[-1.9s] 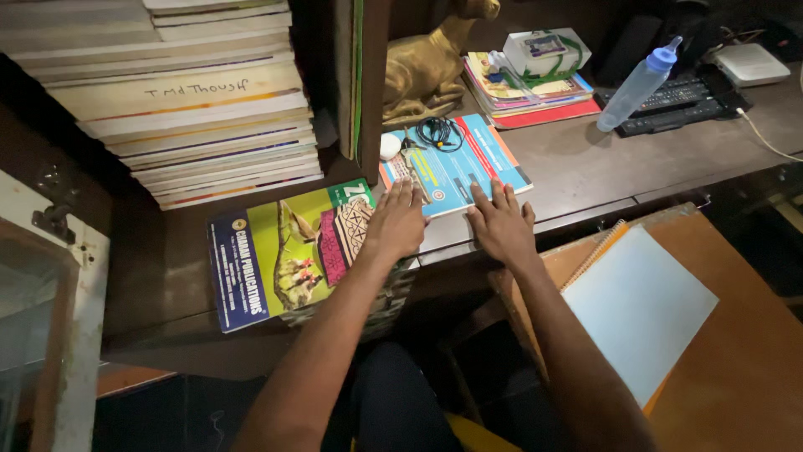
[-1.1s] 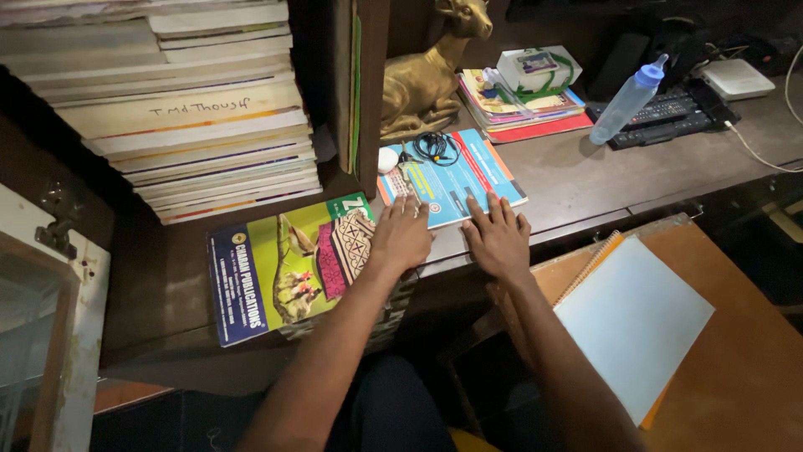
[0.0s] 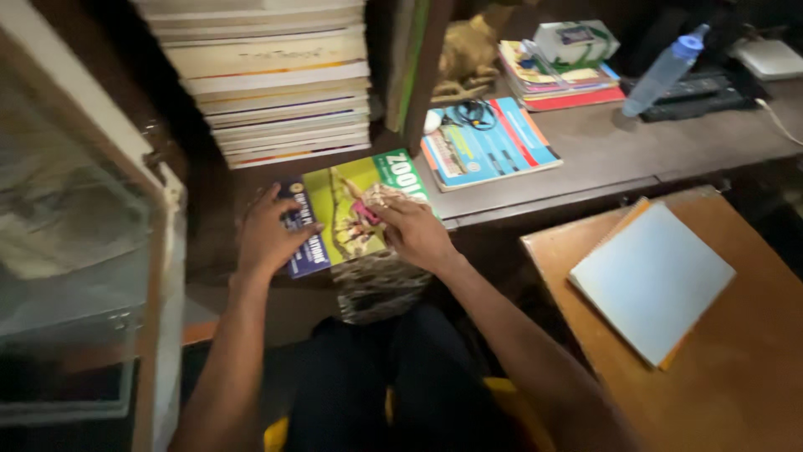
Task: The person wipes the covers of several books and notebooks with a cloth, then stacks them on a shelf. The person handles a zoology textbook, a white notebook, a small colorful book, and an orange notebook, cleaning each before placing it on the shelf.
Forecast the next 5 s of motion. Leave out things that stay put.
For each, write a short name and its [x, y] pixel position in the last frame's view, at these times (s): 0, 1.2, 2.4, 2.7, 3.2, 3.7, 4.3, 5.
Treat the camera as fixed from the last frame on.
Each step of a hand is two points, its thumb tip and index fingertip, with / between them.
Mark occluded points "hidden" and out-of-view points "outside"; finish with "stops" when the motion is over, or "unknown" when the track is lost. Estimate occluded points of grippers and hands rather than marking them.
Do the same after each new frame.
green and blue zoology textbook: [351, 211] [354, 201] [368, 204] [359, 206] [365, 203] [360, 205] [370, 205] [358, 212]
pink and beige patterned cloth: [383, 207] [449, 165] [314, 184] [396, 168] [325, 212] [412, 204] [327, 179] [431, 197]
left hand: [319, 230]/[299, 209] [313, 179]/[318, 169] [289, 200]/[284, 185] [289, 200]/[283, 186] [292, 197]/[286, 183] [288, 197]/[280, 183] [285, 198]/[282, 183] [319, 247]/[307, 210]
right hand: [388, 231]/[376, 206] [460, 168]/[451, 170] [312, 202]/[308, 176] [382, 178]/[396, 145] [324, 237]/[327, 197] [394, 217]/[409, 181] [322, 195]/[322, 163] [419, 206]/[424, 175]

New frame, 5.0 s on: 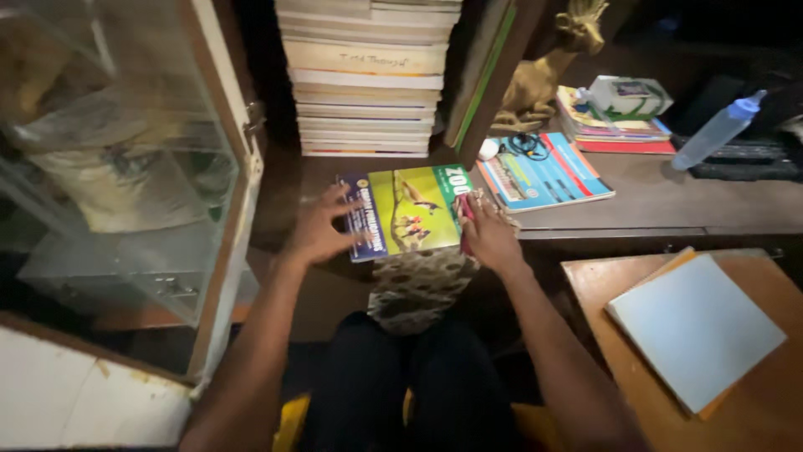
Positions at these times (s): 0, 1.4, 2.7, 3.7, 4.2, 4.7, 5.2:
green and blue zoology textbook: [414, 211] [427, 187] [408, 196] [413, 204] [407, 203] [416, 211] [410, 215]
pink and beige patterned cloth: [477, 213] [514, 239] [351, 206] [403, 193] [439, 174] [399, 175] [460, 212]
left hand: [367, 240]/[362, 204] [376, 198]/[372, 181] [325, 186]/[332, 175] [349, 195]/[341, 181] [343, 191]/[339, 177] [346, 195]/[344, 178] [353, 193]/[351, 175]
right hand: [463, 221]/[472, 193] [521, 217]/[521, 208] [346, 237]/[349, 203] [391, 214]/[401, 191] [424, 193]/[436, 165] [390, 194]/[394, 172] [458, 230]/[459, 204]

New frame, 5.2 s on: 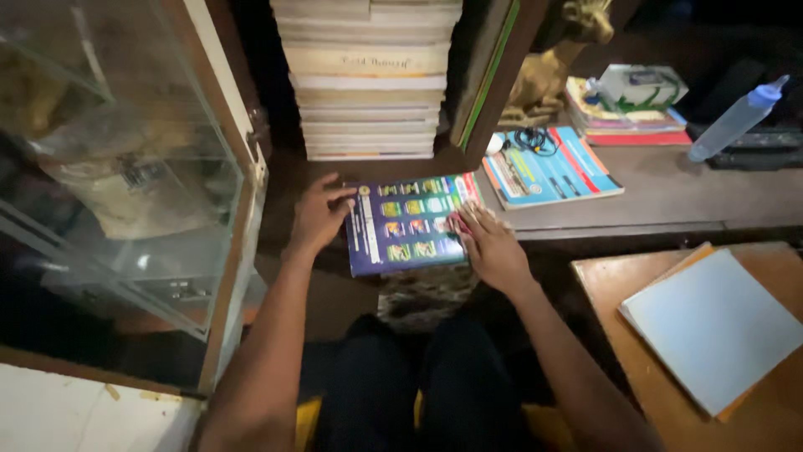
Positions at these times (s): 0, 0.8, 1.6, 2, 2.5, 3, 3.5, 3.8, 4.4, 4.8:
green and blue zoology textbook: [417, 223] [407, 204] [404, 211] [401, 196] [435, 205] [442, 235] [436, 231] [447, 225] [449, 254] [449, 241]
pink and beige patterned cloth: [467, 222] [516, 223] [470, 207] [485, 250] [516, 208] stops
left hand: [358, 204]/[356, 186] [372, 213]/[359, 214] [377, 221]/[368, 219] [353, 175]/[351, 181] [381, 222]/[375, 218] [440, 228]/[455, 226] [437, 231]/[443, 219] [447, 234]/[459, 218] [414, 220]/[426, 220] [372, 220]/[399, 219]
right hand: [466, 237]/[466, 211] [538, 192]/[532, 173] [484, 222]/[475, 185] [490, 212]/[499, 181] [491, 209]/[481, 199] [484, 207]/[469, 196] [475, 215]/[462, 198] [493, 206]/[462, 195] [485, 229]/[476, 219] [498, 230]/[489, 217]

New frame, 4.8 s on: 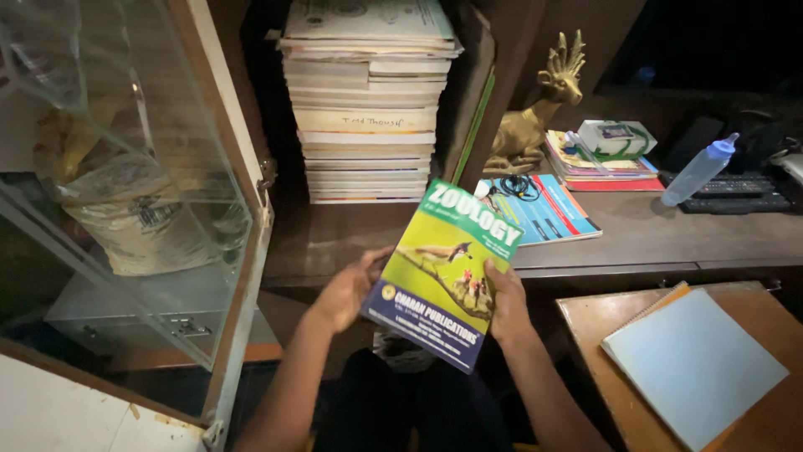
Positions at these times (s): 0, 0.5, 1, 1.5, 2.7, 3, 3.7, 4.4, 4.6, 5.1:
green and blue zoology textbook: [443, 272] [418, 265] [408, 273] [395, 204] [373, 8] [374, 17] [371, 13] [370, 23] stops
left hand: [372, 253]/[397, 252] [376, 298]/[368, 274] [355, 281]/[353, 267] [346, 250]/[310, 194] [315, 7]/outside [323, 20]/outside [313, 48]/[286, 13] [352, 149]/[336, 118] [409, 188]/[403, 157] [540, 269]/[543, 234]
right hand: [488, 262]/[480, 251] [491, 267]/[481, 252] [454, 264]/[464, 240] [454, 215]/[469, 174] [452, 22]/outside [442, 20]/[433, 5] [433, 45]/[448, 11] [449, 153]/[459, 114] [470, 197]/[480, 161] [570, 291]/[585, 261]

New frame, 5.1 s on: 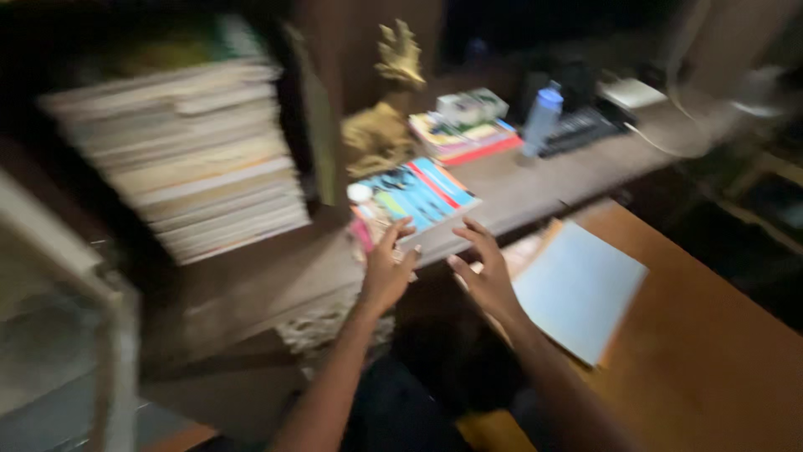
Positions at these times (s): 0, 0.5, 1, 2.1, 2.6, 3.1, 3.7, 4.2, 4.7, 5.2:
pink and beige patterned cloth: [369, 232] [369, 232] [369, 232] [369, 232] [382, 250] [416, 190] [322, 237] [332, 276] [262, 323] [354, 269]
white notebook: [580, 289] [578, 284] [576, 284] [292, 292] [296, 292] [295, 294] [294, 292] [278, 296] [294, 291] [285, 290]
left hand: [420, 250]/[412, 216] [515, 305]/[507, 282] [526, 306]/[513, 283] [226, 293]/[201, 273] [213, 305]/[204, 293] [213, 304]/[206, 292] [209, 302]/[202, 290] stops
right hand: [451, 260]/[455, 229] [572, 315]/[590, 295] [585, 325]/[609, 305] [382, 254]/[379, 242] [400, 260]/[395, 240] [434, 157]/[434, 165] [363, 243]/[353, 235] [311, 265]/[301, 235] [227, 328]/[215, 289] [322, 262]/[337, 227]

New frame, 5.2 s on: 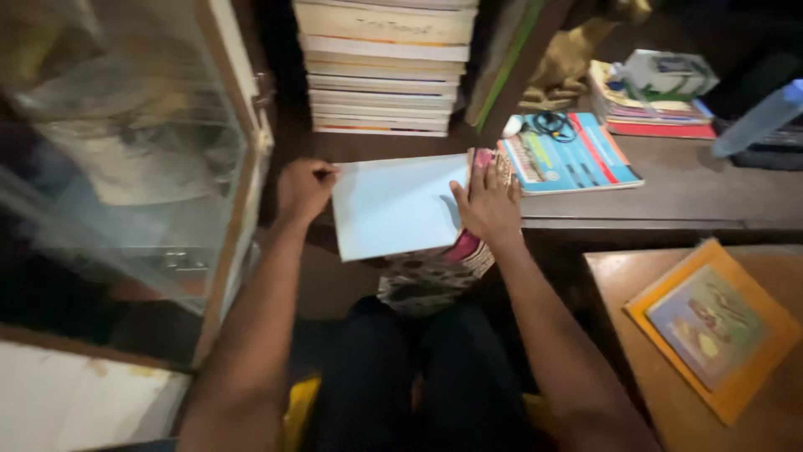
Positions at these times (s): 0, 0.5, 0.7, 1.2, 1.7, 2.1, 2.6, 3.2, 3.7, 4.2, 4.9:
pink and beige patterned cloth: [483, 213] [387, 226] [465, 214] [376, 224] [452, 210] [495, 204] [350, 212] [420, 163] [397, 188] [348, 181] [492, 182]
right hand: [450, 192]/[476, 163] [354, 197]/[366, 158] [440, 180]/[456, 152] [343, 220]/[361, 185] [422, 184]/[437, 149] [463, 206]/[486, 179] [318, 233]/[333, 194] [445, 109]/[434, 93] [405, 210]/[400, 177] [344, 210]/[344, 170] [498, 198]/[501, 177]

